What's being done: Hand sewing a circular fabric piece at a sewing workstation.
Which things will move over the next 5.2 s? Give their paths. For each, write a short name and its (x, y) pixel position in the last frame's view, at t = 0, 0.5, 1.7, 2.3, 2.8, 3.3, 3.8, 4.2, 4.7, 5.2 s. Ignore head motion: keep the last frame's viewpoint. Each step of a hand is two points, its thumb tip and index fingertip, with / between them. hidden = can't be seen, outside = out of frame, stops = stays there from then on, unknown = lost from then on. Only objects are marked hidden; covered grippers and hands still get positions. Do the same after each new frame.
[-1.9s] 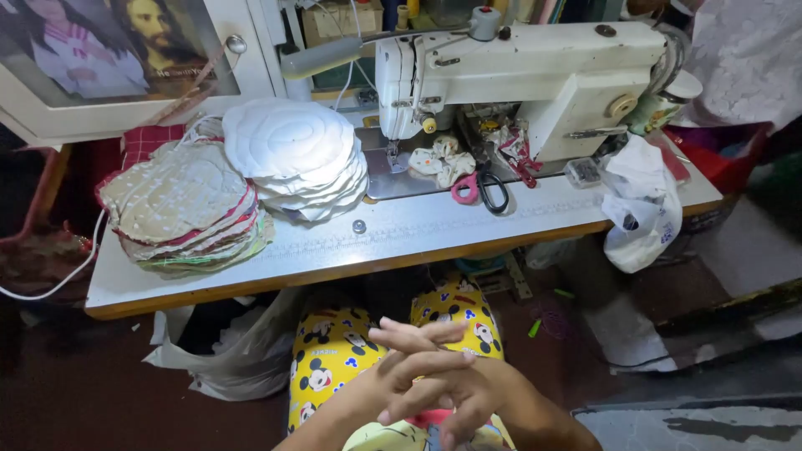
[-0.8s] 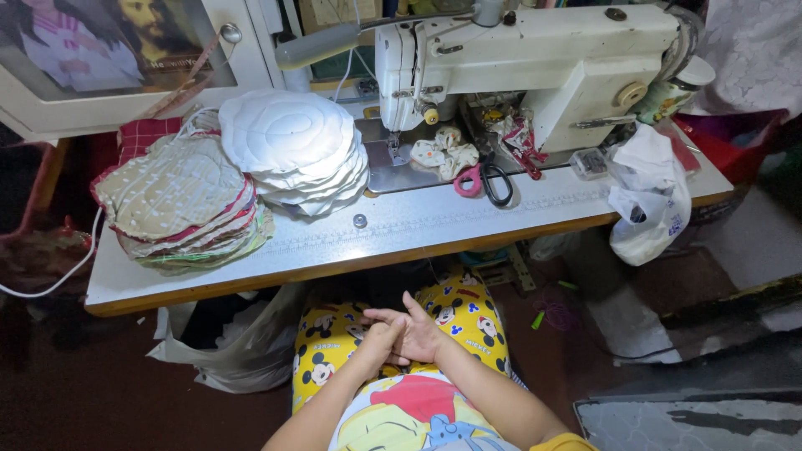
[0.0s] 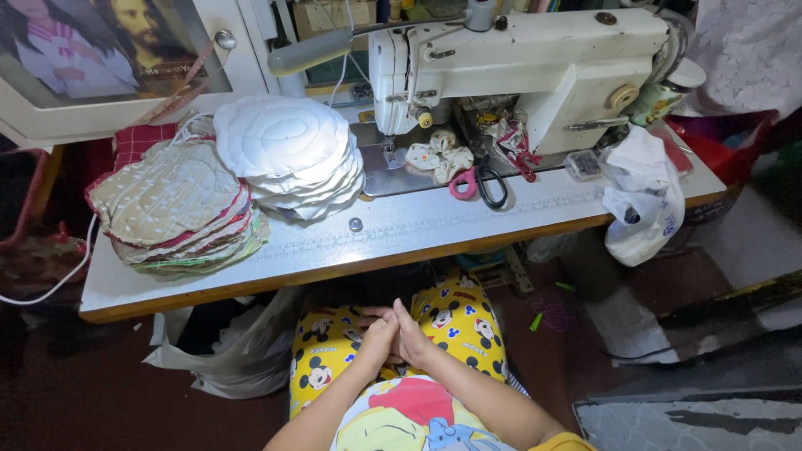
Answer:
small metal bobbin with white thread: (355, 224) (355, 224) (355, 224) (355, 224) (355, 224) (355, 224) (355, 224) (355, 225) (354, 226) (394, 268)
left hand: (398, 312)/(406, 319) (391, 306)/(399, 326) (399, 314)/(403, 328) (392, 307)/(404, 325) (387, 303)/(399, 316) (402, 338)/(408, 333) (385, 282)/(391, 262) (340, 241)/(348, 241) (354, 230)/(354, 224) (395, 277)/(393, 261)
right hand: (398, 298)/(362, 311) (386, 301)/(358, 313) (397, 295)/(360, 315) (382, 294)/(348, 313) (387, 294)/(358, 314) (393, 304)/(361, 313) (418, 335)/(399, 307) (425, 328)/(410, 310) (417, 312)/(406, 286) (406, 282)/(404, 246)

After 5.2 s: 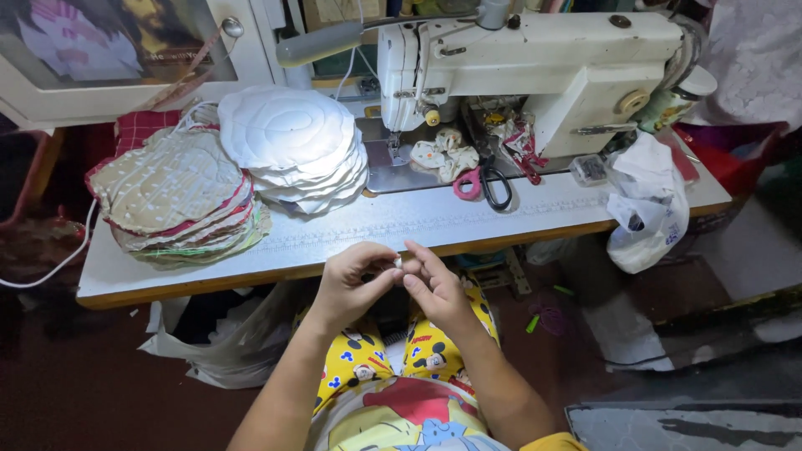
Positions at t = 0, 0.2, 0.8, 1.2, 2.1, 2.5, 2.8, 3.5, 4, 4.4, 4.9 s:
small metal bobbin with white thread: (397, 262) (393, 262) (414, 310) (415, 330) (409, 357) (405, 358) (403, 358) (411, 364) (404, 348) stops
left hand: (398, 271)/(397, 255) (392, 269)/(392, 255) (409, 315)/(414, 304) (417, 335)/(420, 326) (412, 360)/(413, 355) (403, 363)/(411, 359) (407, 359)/(407, 356) (415, 368)/(415, 364) (407, 351)/(406, 345) stops
right hand: (409, 277)/(408, 240) (403, 290)/(390, 276) (436, 291)/(432, 310) (427, 302)/(430, 314) (424, 323)/(431, 332) (426, 338)/(437, 350) (426, 339)/(425, 345) (421, 337)/(424, 343) (427, 368)/(428, 373) (424, 377)/(429, 382) (411, 391)/(427, 399)

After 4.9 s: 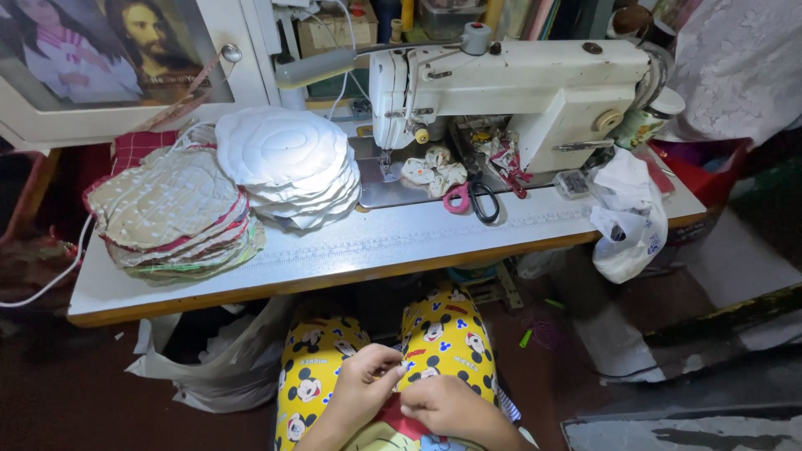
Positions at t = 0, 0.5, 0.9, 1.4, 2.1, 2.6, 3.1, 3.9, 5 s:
right hand: (405, 408)/(421, 416) (410, 404)/(410, 409) (408, 398)/(429, 403) (410, 401)/(428, 405) (417, 357)/(433, 367) (419, 354)/(434, 363) (414, 361)/(428, 369) stops

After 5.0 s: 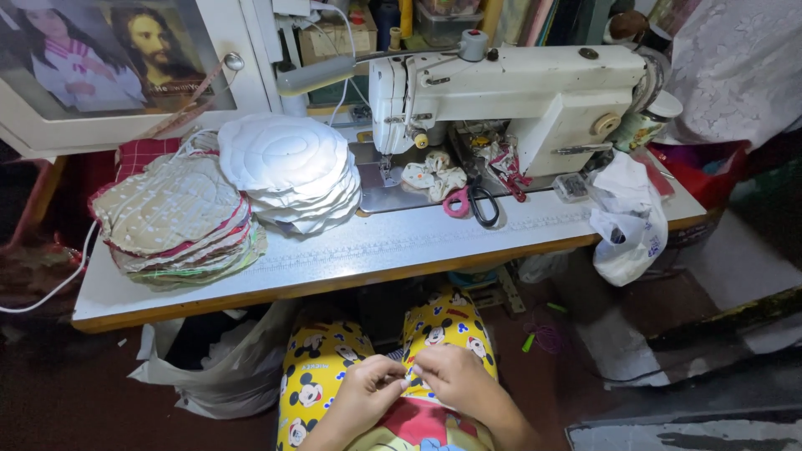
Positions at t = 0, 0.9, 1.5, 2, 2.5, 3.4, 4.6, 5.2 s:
small metal bobbin with white thread: (406, 380) (405, 374) (403, 371) (403, 371) (403, 371) (401, 372) (399, 368) (398, 349)
left hand: (407, 381)/(408, 376) (403, 375)/(404, 373) (404, 373)/(405, 368) (403, 372)/(403, 369) (402, 373)/(401, 371) (401, 374)/(400, 371) (399, 369)/(400, 366) (400, 356)/(399, 346)
right hand: (417, 368)/(432, 376) (414, 367)/(428, 375) (412, 371)/(428, 379) (409, 378)/(428, 385) (406, 377)/(423, 386) (405, 378)/(423, 386) (404, 375)/(417, 383) (413, 346)/(414, 352)

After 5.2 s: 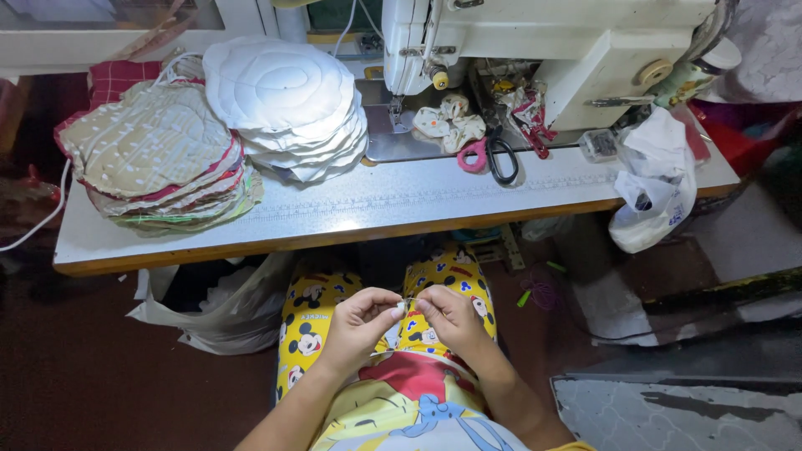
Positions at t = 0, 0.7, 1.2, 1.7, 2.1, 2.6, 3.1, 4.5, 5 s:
small metal bobbin with white thread: (401, 306) (410, 315) (403, 306) (392, 302) (395, 308) (392, 301) (384, 298) (381, 293) (389, 301)
left hand: (402, 312)/(402, 303) (411, 320)/(412, 313) (402, 311)/(402, 305) (390, 307)/(392, 300) (392, 313)/(392, 304) (390, 308)/(390, 303) (381, 303)/(383, 298) (379, 299)/(379, 290) (387, 308)/(387, 299)
right hand: (417, 303)/(417, 308) (416, 293)/(418, 299) (426, 328)/(417, 331) (415, 329)/(408, 329) (407, 311)/(404, 314) (407, 287)/(413, 298) (406, 345)/(400, 350) (402, 332)/(400, 338) (403, 297)/(400, 300)

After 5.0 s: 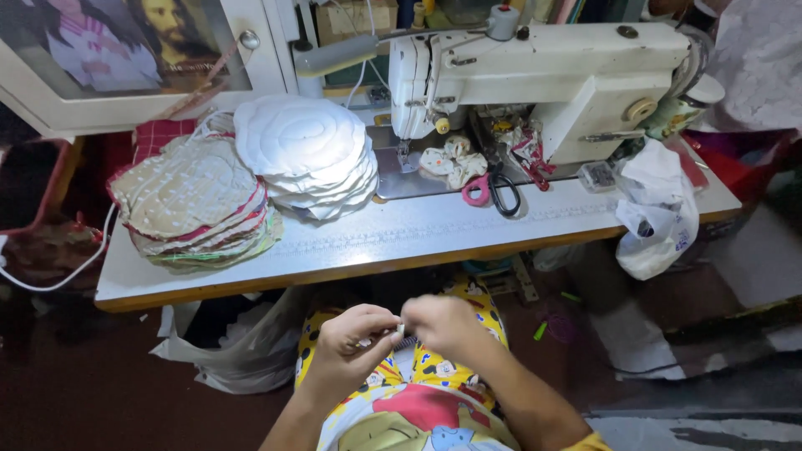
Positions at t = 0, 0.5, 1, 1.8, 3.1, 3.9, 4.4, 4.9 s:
small metal bobbin with white thread: (401, 328) (400, 326) (395, 317) (391, 317) (395, 318) (393, 321) (386, 322) (380, 310)
left hand: (399, 335)/(399, 327) (399, 332)/(398, 324) (392, 325)/(392, 316) (388, 323)/(388, 316) (393, 327)/(393, 317) (392, 329)/(390, 318) (384, 330)/(385, 321) (377, 316)/(377, 306)
right hand: (415, 326)/(412, 329) (427, 340)/(413, 342) (414, 374)/(415, 379) (401, 354)/(404, 360) (409, 308)/(406, 310) (402, 301)/(400, 304) (401, 299)/(411, 309) (401, 336)/(398, 345)

